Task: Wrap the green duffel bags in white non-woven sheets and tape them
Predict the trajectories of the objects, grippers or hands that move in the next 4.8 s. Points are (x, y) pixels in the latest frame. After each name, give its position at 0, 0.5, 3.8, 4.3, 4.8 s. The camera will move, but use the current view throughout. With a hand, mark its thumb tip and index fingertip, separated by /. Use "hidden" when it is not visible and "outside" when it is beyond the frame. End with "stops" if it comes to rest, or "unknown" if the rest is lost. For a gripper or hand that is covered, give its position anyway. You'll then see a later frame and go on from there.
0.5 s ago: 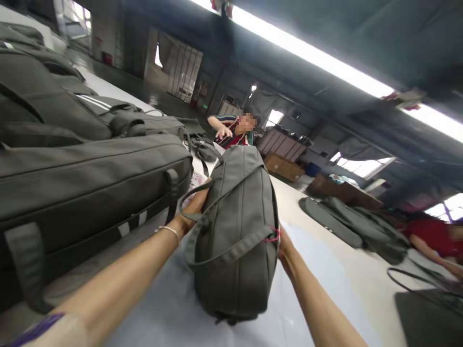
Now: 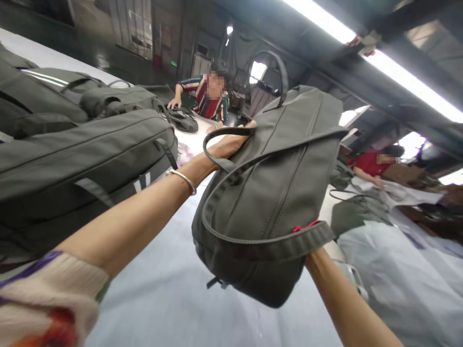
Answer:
dark green duffel bag with red tag string: (241, 214) (312, 316) (286, 298) (270, 284) (270, 284)

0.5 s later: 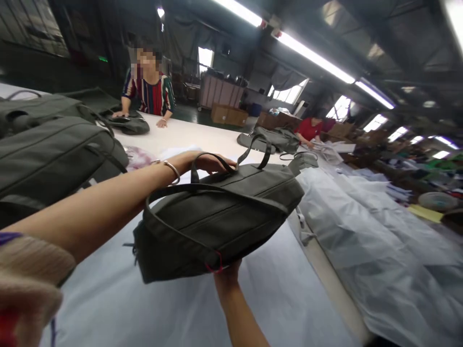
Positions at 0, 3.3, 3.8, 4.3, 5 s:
dark green duffel bag with red tag string: (217, 222) (224, 229) (212, 225) stops
left hand: (232, 172)/(237, 168) (136, 239)/(140, 230) (131, 248)/(134, 237) (130, 257)/(140, 246) (136, 237)/(140, 236)
right hand: (235, 241)/(224, 231) (271, 211)/(265, 203) (265, 243)/(262, 231) (267, 244)/(264, 233) (271, 214)/(271, 205)

